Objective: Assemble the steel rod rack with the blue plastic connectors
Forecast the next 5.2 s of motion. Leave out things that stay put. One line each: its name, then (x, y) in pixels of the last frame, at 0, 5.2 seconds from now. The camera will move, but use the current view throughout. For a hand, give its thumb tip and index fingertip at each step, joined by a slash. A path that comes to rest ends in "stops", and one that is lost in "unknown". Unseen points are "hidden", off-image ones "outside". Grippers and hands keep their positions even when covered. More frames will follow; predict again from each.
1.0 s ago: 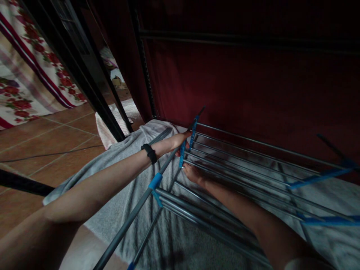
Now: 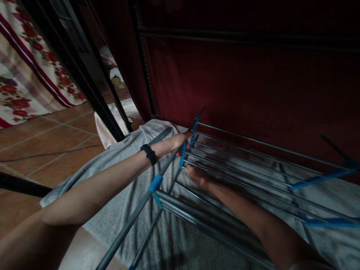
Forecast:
steel rod: (239, 192) (251, 202)
right hand: (186, 171)/(186, 171) (255, 177)/(252, 174)

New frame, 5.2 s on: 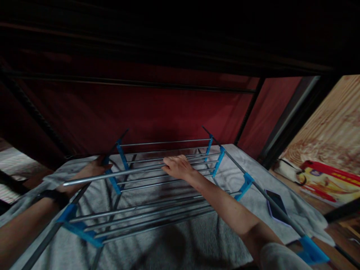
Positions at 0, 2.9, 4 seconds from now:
steel rod: (157, 167) (176, 159) (177, 159)
right hand: (163, 167)/(164, 166) (108, 172)/(111, 169) (111, 169)/(110, 168)

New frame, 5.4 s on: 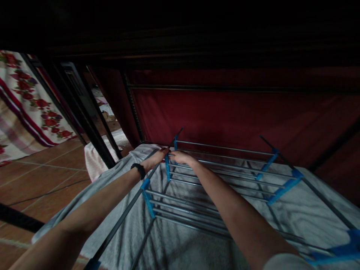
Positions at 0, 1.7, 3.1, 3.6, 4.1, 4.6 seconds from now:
steel rack with blue connectors: (213, 194) (216, 197) hidden (222, 201) (221, 193) (217, 191)
steel rod: hidden hidden (253, 244) (253, 244) (230, 225) (219, 216)
right hand: (169, 158)/(167, 157) (168, 159)/(169, 155) (292, 263)/(274, 248) unknown

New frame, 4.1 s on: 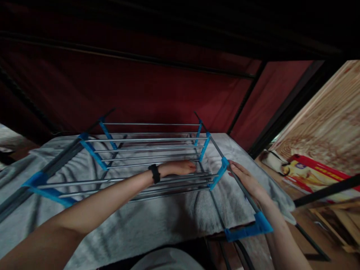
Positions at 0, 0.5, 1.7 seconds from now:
steel rod: (141, 185) (145, 183) (146, 176)
right hand: (230, 164)/(225, 162) (221, 158)/(217, 159) (222, 157)/(217, 158)

